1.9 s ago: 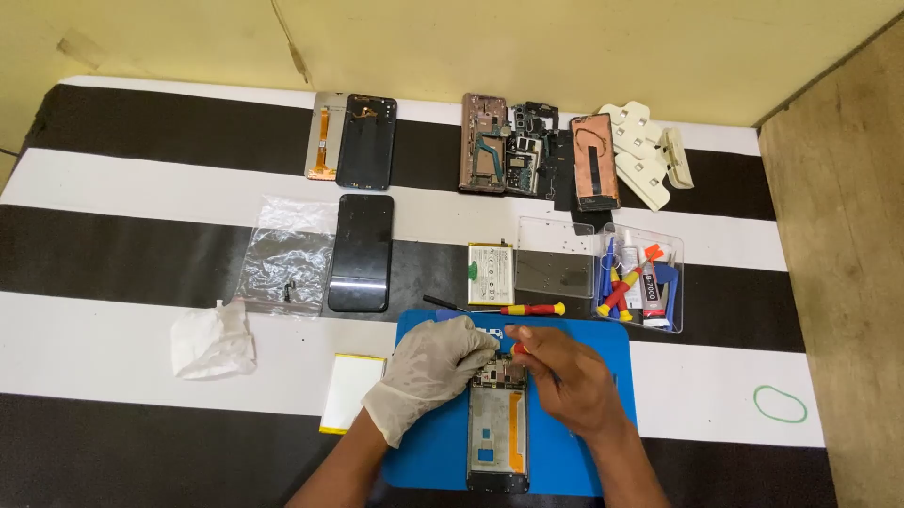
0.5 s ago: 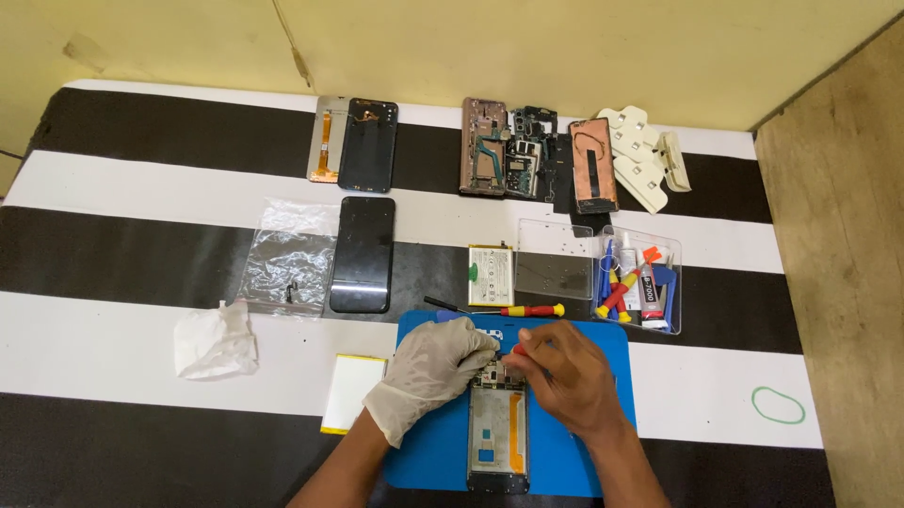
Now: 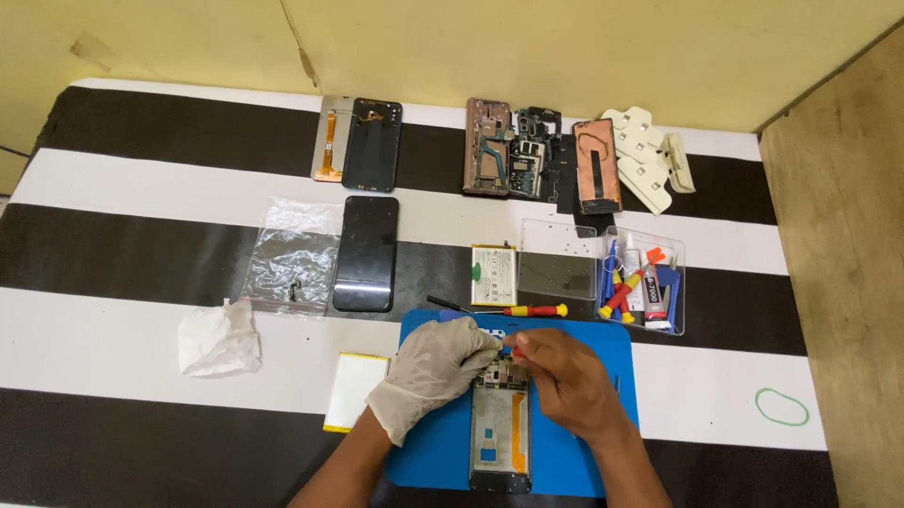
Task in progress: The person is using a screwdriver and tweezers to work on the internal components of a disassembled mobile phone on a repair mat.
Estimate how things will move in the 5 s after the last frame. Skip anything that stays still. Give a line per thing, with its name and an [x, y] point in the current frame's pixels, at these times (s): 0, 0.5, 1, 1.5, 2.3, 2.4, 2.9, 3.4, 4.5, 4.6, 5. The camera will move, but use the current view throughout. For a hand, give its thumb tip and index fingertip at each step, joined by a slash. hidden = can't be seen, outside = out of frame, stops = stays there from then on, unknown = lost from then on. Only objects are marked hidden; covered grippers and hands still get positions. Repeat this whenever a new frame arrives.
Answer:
red and yellow precision screwdriver: [516, 349] [527, 342] [524, 341] [516, 344] [524, 341] [523, 340] [524, 343] [520, 345] [552, 332] [550, 333] [558, 340]
left hand: [490, 352]/[492, 346] [492, 353]/[492, 349] [494, 355]/[488, 357] [495, 356]/[488, 359] [496, 358]/[490, 354] [496, 358]/[490, 359] [495, 357]/[490, 358] [496, 356]/[487, 358] [500, 361]/[498, 350] [501, 359]/[497, 352] [503, 375]/[499, 373]
right hand: [529, 360]/[519, 338] [516, 356]/[530, 325] [514, 356]/[527, 323] [523, 355]/[514, 328] [510, 362]/[525, 329] [510, 362]/[523, 326] [528, 351]/[525, 324] [505, 365]/[515, 328] [541, 340]/[562, 312] [540, 342]/[563, 314] [551, 349]/[572, 312]

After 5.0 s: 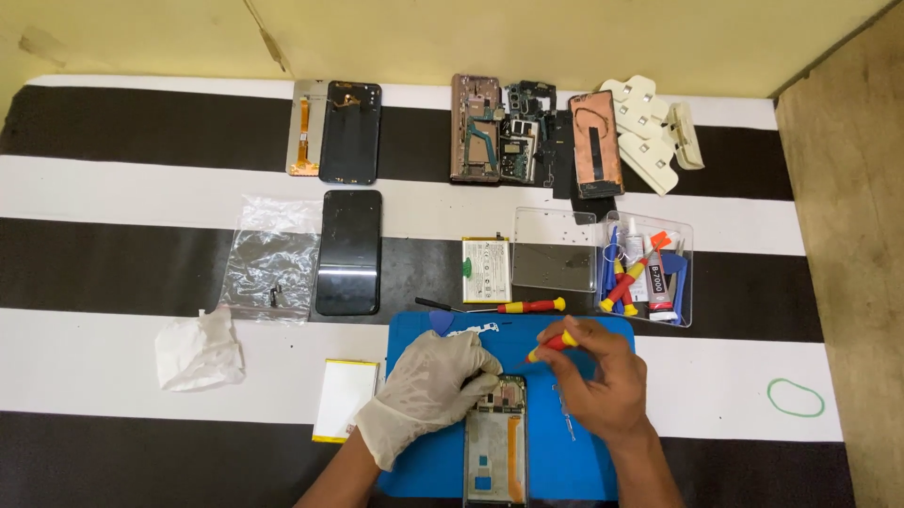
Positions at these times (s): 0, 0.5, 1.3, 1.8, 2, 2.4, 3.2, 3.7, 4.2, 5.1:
red and yellow precision screwdriver: [552, 346] [558, 350] [545, 362] [557, 355] [560, 369] [563, 376] [557, 381] [541, 393] [552, 388] [545, 376]
left hand: [497, 379]/[493, 376] [498, 389]/[493, 389] [496, 387]/[489, 391] [505, 405]/[500, 386] [488, 428]/[502, 386] stops
right hand: [546, 354]/[567, 316] [542, 369]/[565, 329] [532, 379]/[547, 335] [550, 369]/[568, 330] [549, 380]/[553, 341] [551, 385]/[574, 345] [544, 393]/[566, 361] [528, 409]/[548, 378] [540, 403]/[558, 373] [537, 383]/[561, 346]

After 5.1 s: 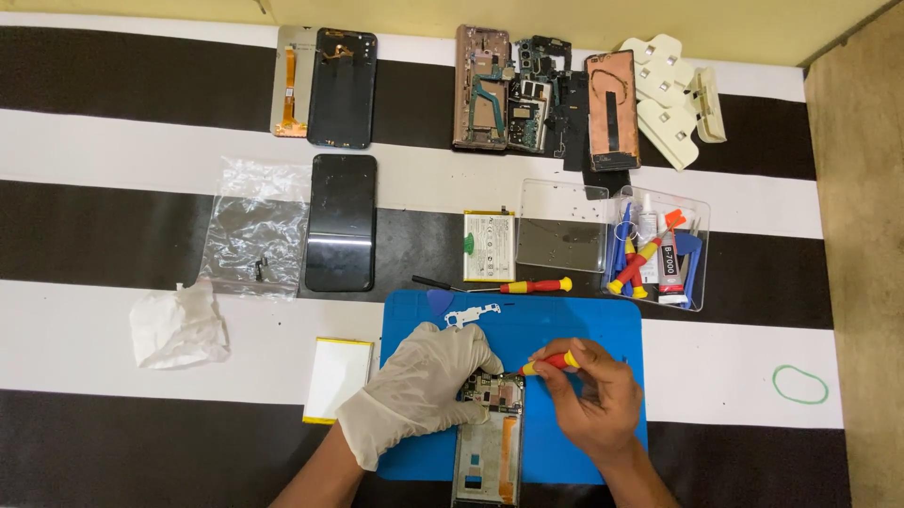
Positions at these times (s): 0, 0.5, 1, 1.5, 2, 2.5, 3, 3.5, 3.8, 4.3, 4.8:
red and yellow precision screwdriver: [551, 363] [553, 362] [552, 361] [555, 361] [583, 357] [584, 355] [583, 354] [585, 355] [599, 350] [591, 356] [540, 366]
left hand: [490, 410]/[492, 368] [490, 411]/[493, 373] [490, 412]/[493, 374] [491, 413]/[495, 372] [486, 414]/[498, 370] [488, 406]/[496, 371] [490, 411]/[496, 373] [481, 348]/[484, 347] [440, 312]/[456, 316] [470, 400]/[473, 361] [467, 390]/[473, 370]
right hand: [542, 368]/[570, 332] [546, 368]/[575, 332] [545, 369]/[574, 332] [548, 368]/[580, 336] [579, 358]/[619, 338] [581, 358]/[620, 335] [578, 358]/[616, 334] [580, 359]/[620, 336] [597, 350]/[638, 332] [589, 357]/[628, 340] [532, 376]/[568, 345]

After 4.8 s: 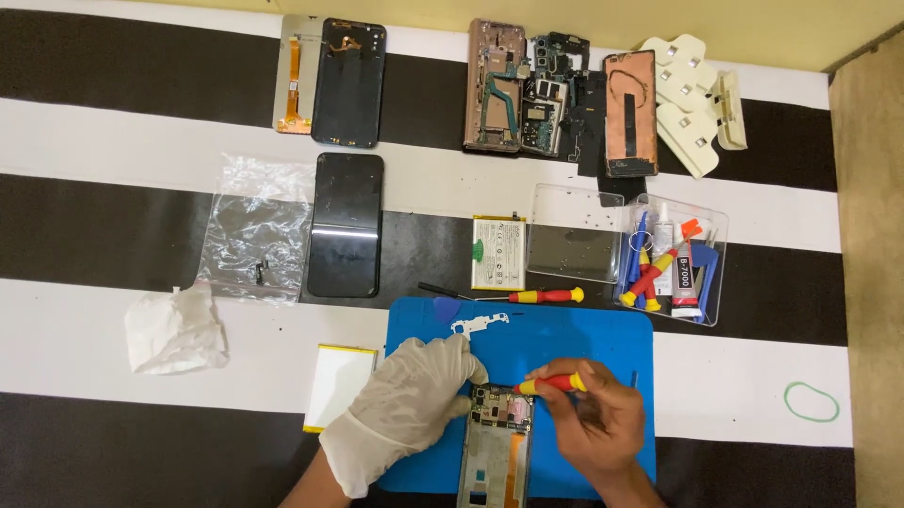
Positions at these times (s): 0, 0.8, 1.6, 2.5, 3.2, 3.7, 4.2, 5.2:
red and yellow precision screwdriver: [551, 384] [544, 379] [550, 380] [552, 382] [549, 381] [551, 365] [553, 367] [569, 368]
left hand: [472, 401]/[479, 380] [470, 377]/[468, 374] [475, 379]/[468, 370] [473, 375]/[469, 377] [474, 378]/[473, 375] [471, 378]/[472, 373] [468, 378]/[472, 375] [482, 423]/[482, 388]
right hand: [542, 393]/[582, 365] [536, 387]/[570, 363] [544, 387]/[579, 363] [544, 390]/[579, 360] [544, 387]/[580, 356] [549, 371]/[583, 346] [555, 375]/[586, 349] [572, 375]/[607, 352]

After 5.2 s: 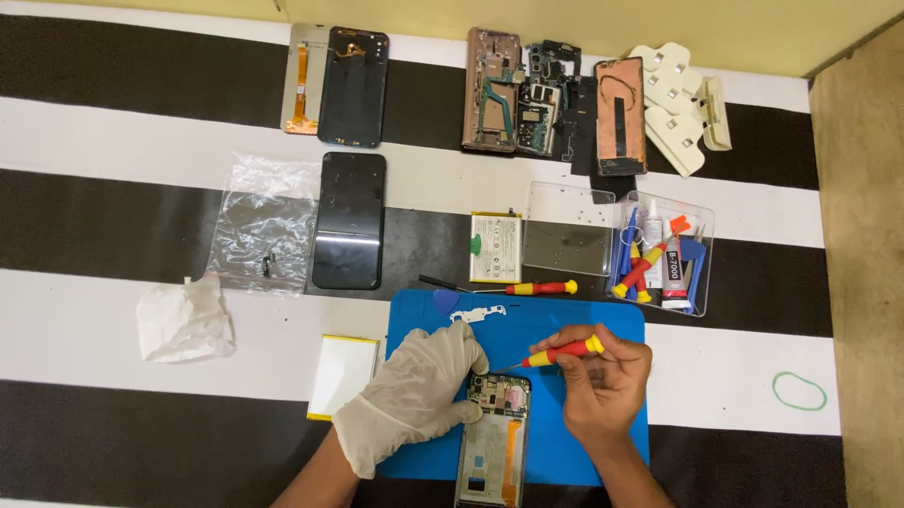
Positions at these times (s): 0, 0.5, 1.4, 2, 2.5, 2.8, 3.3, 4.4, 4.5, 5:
red and yellow precision screwdriver: [562, 351] [562, 352] [559, 352] [558, 350] [575, 338] [573, 337] [580, 338] hidden hidden [505, 331]
left hand: [480, 410]/[479, 376] [489, 410]/[480, 360] [484, 406]/[474, 378] [484, 407]/[481, 379] [485, 410]/[468, 371] [478, 398]/[473, 366] [518, 349]/[519, 339] [467, 311]/[475, 279] [438, 300]/[444, 266] [445, 308]/[449, 274]
right hand: [565, 358]/[598, 335] [566, 358]/[599, 333] [562, 358]/[592, 330] [559, 358]/[590, 331] [574, 341]/[611, 319] [573, 340]/[608, 320] [578, 341]/[616, 323] [511, 322]/[499, 300] [495, 318]/[489, 296] [496, 329]/[497, 319]

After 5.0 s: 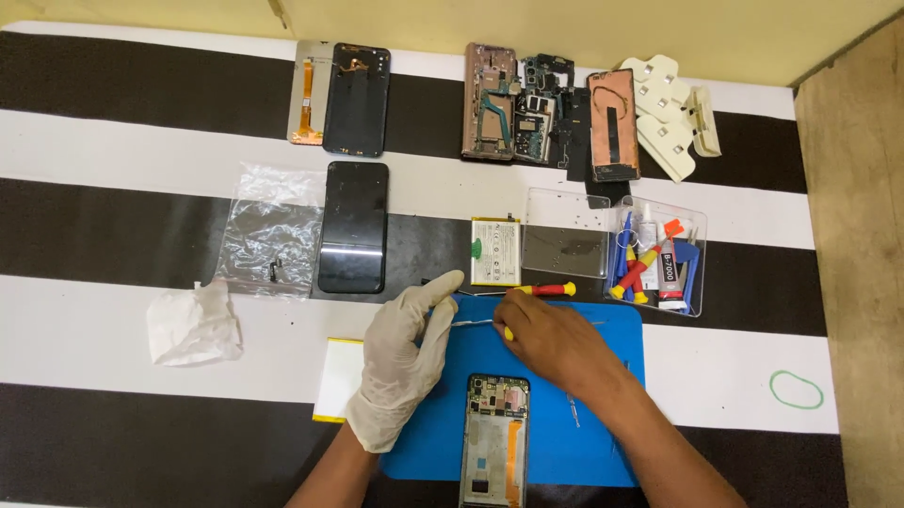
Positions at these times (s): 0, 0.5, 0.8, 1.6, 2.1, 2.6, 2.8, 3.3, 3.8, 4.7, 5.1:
red and yellow precision screwdriver: [507, 333] [540, 383] [534, 389] [526, 397] [522, 399] [522, 396] [524, 393] [522, 391] [522, 393] [627, 370] [591, 389]
small silver-white phone bracket plate: [473, 323] [496, 389] [495, 393] [494, 390] [491, 389] [493, 389] [493, 388] [493, 386] [493, 388] [503, 382] [503, 382]
left hand: [449, 308]/[452, 275] [462, 386]/[470, 356] [474, 401]/[474, 366] [476, 393]/[480, 365] [470, 393]/[471, 366] [478, 388]/[476, 371] [474, 389]/[477, 360] [474, 389]/[481, 362] [475, 391]/[478, 365] [476, 415]/[458, 363] [473, 397]/[455, 354]
right hand: [498, 331]/[499, 321] [531, 390]/[513, 385] [525, 389]/[509, 378] [515, 399]/[507, 380] [528, 400]/[505, 375] [510, 392]/[505, 382] [513, 391]/[506, 380] [515, 388]/[507, 374] [520, 391]/[508, 381] [608, 383]/[653, 336] [579, 408]/[594, 341]

